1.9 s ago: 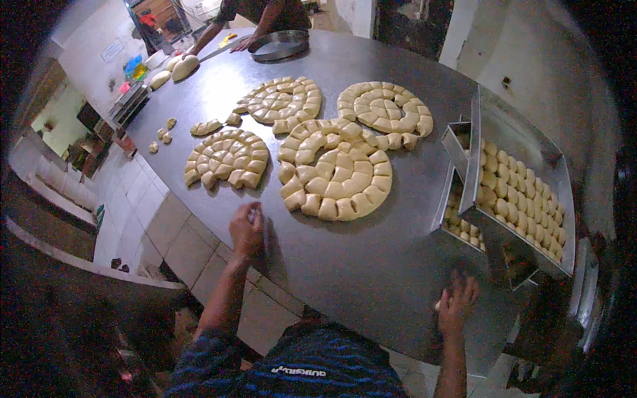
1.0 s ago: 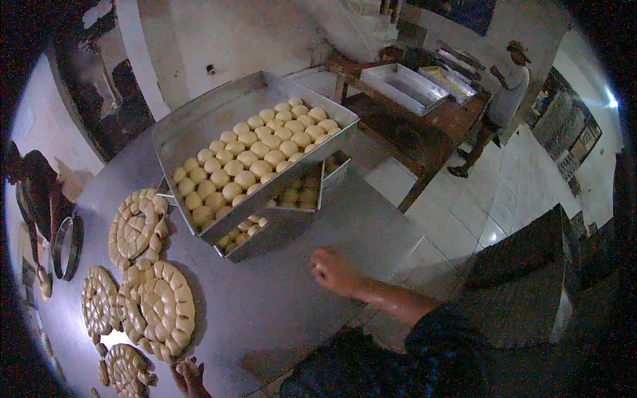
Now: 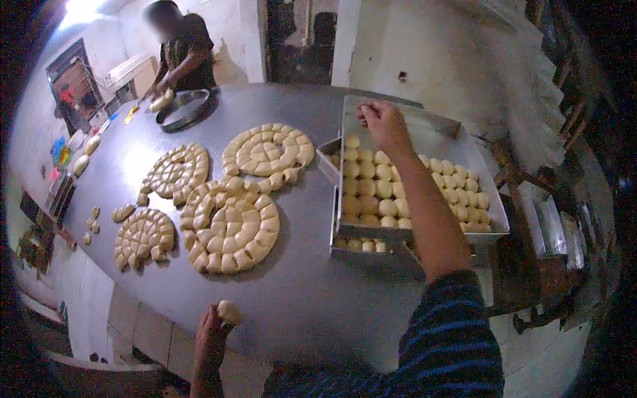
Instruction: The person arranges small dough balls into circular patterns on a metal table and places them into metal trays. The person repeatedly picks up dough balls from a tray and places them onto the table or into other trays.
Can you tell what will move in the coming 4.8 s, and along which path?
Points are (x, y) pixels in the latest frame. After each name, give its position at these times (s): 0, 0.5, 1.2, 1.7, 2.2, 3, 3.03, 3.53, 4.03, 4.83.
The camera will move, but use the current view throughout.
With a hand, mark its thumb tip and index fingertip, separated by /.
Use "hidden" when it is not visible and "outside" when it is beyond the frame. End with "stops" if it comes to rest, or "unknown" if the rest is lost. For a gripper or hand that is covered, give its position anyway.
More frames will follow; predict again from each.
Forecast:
small dough ball: (229, 312) (370, 331) (384, 311) (420, 224) (445, 96) (387, 127) (385, 128) (359, 143) stops
small dough ball: hidden (155, 259) (176, 283) (259, 286) (233, 311) (319, 298) (322, 297) (364, 286) (400, 289) (373, 145)
small dough ball: hidden hidden hidden hidden hidden hidden hidden (161, 243) (261, 307) (273, 307)
small dough ball: hidden hidden hidden hidden hidden hidden hidden (154, 236) (247, 293) (248, 307)
left hand: (216, 310)/(226, 305) (186, 275)/(182, 267) (178, 278)/(180, 273) (262, 291)/(254, 274) (242, 307)/(236, 308) (165, 268)/(159, 266) (158, 264)/(150, 261) (162, 245)/(155, 239) (250, 310)/(249, 289) (260, 312)/(250, 294)
right hand: (353, 116)/(353, 116) (372, 330)/(378, 312) (376, 301)/(383, 301) (388, 308)/(392, 300) (447, 102)/(449, 93) (377, 312)/(384, 296) (382, 301)/(390, 285) (364, 285)/(375, 282) (392, 296)/(399, 291) (387, 119)/(385, 119)

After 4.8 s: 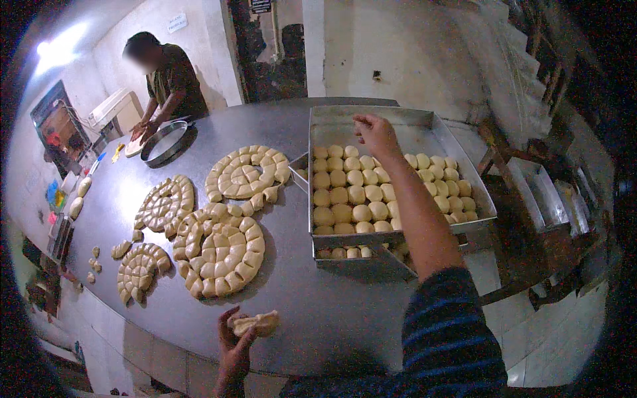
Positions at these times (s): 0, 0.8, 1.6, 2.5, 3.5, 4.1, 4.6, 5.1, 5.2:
small dough ball: (267, 322) (349, 329) (412, 302) (356, 153) stops
small dough ball: (242, 325) (218, 318) (262, 311) (245, 331) (366, 282) (390, 288) (426, 143) (370, 151) (370, 151)
small dough ball: hidden hidden hidden hidden hidden (202, 309) (251, 324) (274, 324) (303, 327)
small dough ball: hidden hidden hidden hidden hidden (188, 303) (233, 325) (252, 330) (286, 326)
left hand: (254, 328)/(243, 312) (229, 316)/(226, 314) (266, 322)/(264, 305) (250, 335)/(242, 327) (134, 286)/(127, 284) (189, 312)/(192, 296) (242, 330)/(235, 318) (263, 334)/(256, 319) (296, 334)/(294, 319)
right hand: (355, 122)/(354, 122) (346, 333)/(354, 320) (401, 304)/(408, 297) (345, 126)/(340, 125) (353, 281)/(365, 275) (381, 292)/(389, 286) (443, 134)/(441, 124) (318, 235)/(317, 210) (308, 330)/(294, 301)

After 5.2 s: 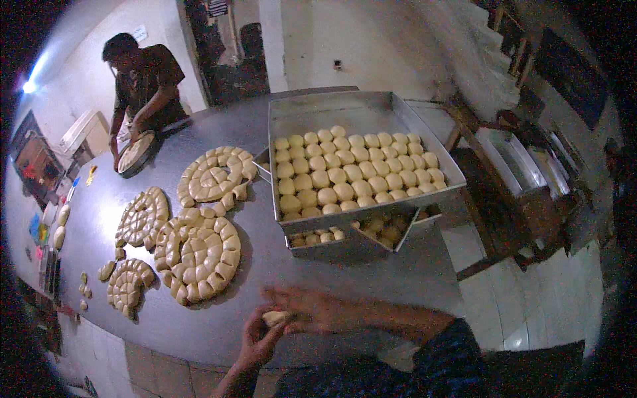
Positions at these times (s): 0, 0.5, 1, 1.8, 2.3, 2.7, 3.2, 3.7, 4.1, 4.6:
small dough ball: (287, 317) (336, 301) (396, 288) (427, 193) (347, 129) stops
small dough ball: (271, 318) (215, 324) (192, 318) (223, 318) (245, 317) (364, 306) (367, 261) (361, 292) (379, 300) (362, 127)
small dough ball: hidden hidden hidden hidden hidden hidden hidden (178, 329) (224, 314) (242, 322)
small dough ball: hidden hidden hidden hidden hidden hidden hidden (164, 316) (208, 308) (221, 327)
left hand: (281, 325)/(278, 311) (228, 324)/(220, 323) (202, 320)/(198, 316) (239, 315)/(228, 317) (247, 323)/(240, 311) (169, 322)/(170, 320) (128, 297)/(124, 298) (162, 317)/(161, 306) (215, 314)/(204, 298) (230, 326)/(220, 319)
right hand: (291, 319)/(273, 291) (332, 309)/(340, 295) (387, 283)/(395, 282) (435, 185)/(435, 160) (295, 157)/(296, 159) (351, 315)/(343, 304) (344, 266)/(355, 258) (349, 289)/(354, 282) (382, 298)/(377, 283) (367, 104)/(368, 103)

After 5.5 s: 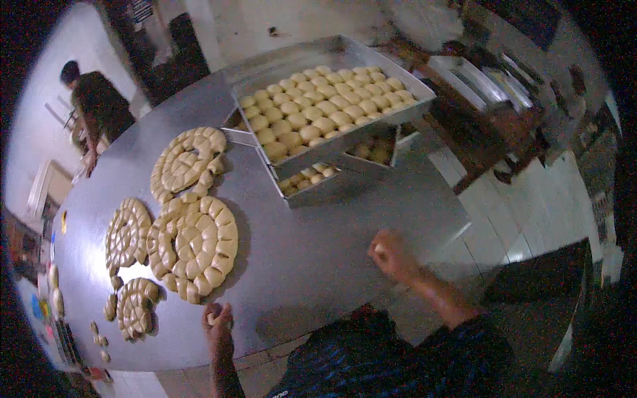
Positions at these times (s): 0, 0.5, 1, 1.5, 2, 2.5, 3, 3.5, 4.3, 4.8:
small dough ball: (379, 249) (400, 195) (419, 214) (344, 67) hidden hidden hidden (340, 68) stops
small dough ball: (213, 318) (219, 309) (231, 282) (264, 302) (375, 240) (400, 217) (380, 198) (412, 212) (353, 65) (353, 65)
small dough ball: hidden hidden hidden hidden hidden (145, 311) (199, 334) (237, 284) (325, 262) (359, 242)
small dough ball: hidden hidden hidden hidden hidden (139, 324) (180, 316) (219, 285) (300, 259) (241, 296)
left hand: (227, 308)/(219, 312) (242, 299)/(228, 301) (249, 272)/(240, 273) (266, 285)/(259, 290) (274, 280)/(279, 275) (140, 312)/(140, 316) (179, 324)/(175, 318) (236, 288)/(215, 276) (310, 262)/(297, 253) (235, 296)/(231, 285)
right hand: (371, 245)/(378, 232) (397, 199)/(402, 194) (417, 216)/(418, 207) (352, 46)/(355, 44) (362, 257)/(349, 246) (381, 220)/(387, 207) (372, 199)/(380, 193) (417, 208)/(411, 194) (336, 259)/(315, 240) (351, 245)/(356, 228)

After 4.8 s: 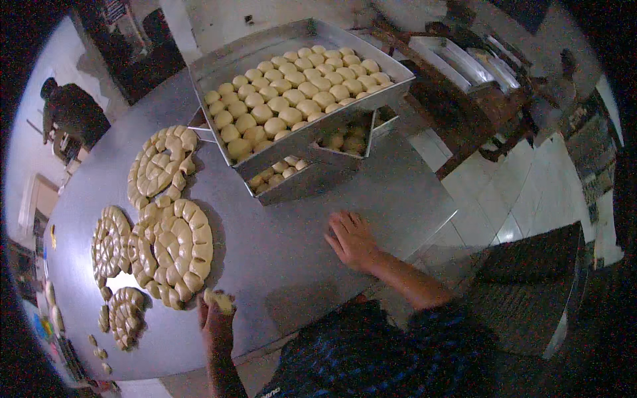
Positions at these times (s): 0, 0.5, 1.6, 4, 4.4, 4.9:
small dough ball: (336, 235) (385, 188) (333, 44) stops
small dough ball: (219, 301) (205, 304) (251, 296) (225, 17) (207, 85) (207, 85)
small dough ball: hidden hidden hidden (218, 312) (265, 263) (315, 238)
small dough ball: hidden hidden hidden (202, 326) (242, 282) (205, 318)
left hand: (212, 303)/(208, 292) (218, 313)/(202, 296) (251, 298)/(240, 287) (218, 323)/(196, 314) (243, 290)/(235, 276) (213, 310)/(203, 308)
right hand: (327, 240)/(330, 222) (379, 182)/(386, 178) (344, 11)/(348, 9) (217, 18)/(223, 12) (242, 255)/(213, 226) (313, 236)/(318, 222)

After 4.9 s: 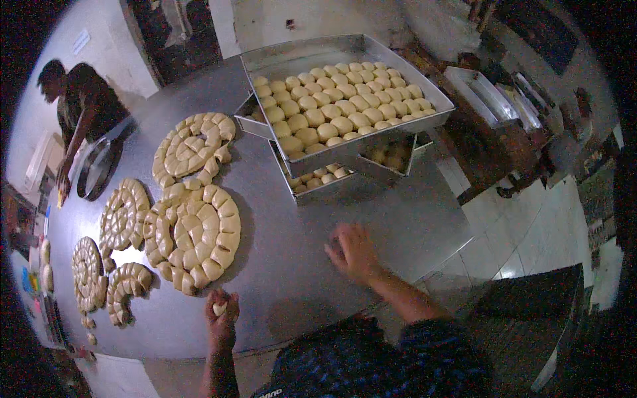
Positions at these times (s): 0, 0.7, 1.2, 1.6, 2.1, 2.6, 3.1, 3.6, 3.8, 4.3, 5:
small dough ball: (338, 247) (389, 242) outside (274, 81) stops
small dough ball: (220, 308) (227, 294) (239, 306) (259, 272) (340, 214) (339, 243) (369, 209) (383, 25) (318, 13) (280, 84) (289, 74)
small dough ball: hidden hidden hidden hidden (129, 290) (140, 287) (234, 300) (287, 268) (286, 266) (289, 270) (327, 276)
small dough ball: hidden hidden hidden hidden (122, 296) (130, 286) (214, 283) (275, 269) (275, 270) (279, 272) (282, 281)
left hand: (230, 302)/(220, 298) (242, 286)/(231, 283) (250, 296)/(239, 299) (260, 285)/(250, 274) (142, 303)/(142, 306) (147, 291)/(137, 284) (220, 289)/(204, 276) (281, 273)/(272, 270) (282, 271)/(272, 268) (289, 277)/(277, 265) (290, 280)/(286, 270)
right hand: (341, 244)/(347, 231) (386, 240)/(387, 229) (334, 3)/outside (247, 200)/(225, 191) (334, 226)/(336, 207) (327, 243)/(333, 232) (364, 215)/(368, 208) (387, 29)/(389, 11) (310, 11)/(312, 5) (260, 81)/(261, 86) (325, 286)/(316, 268)

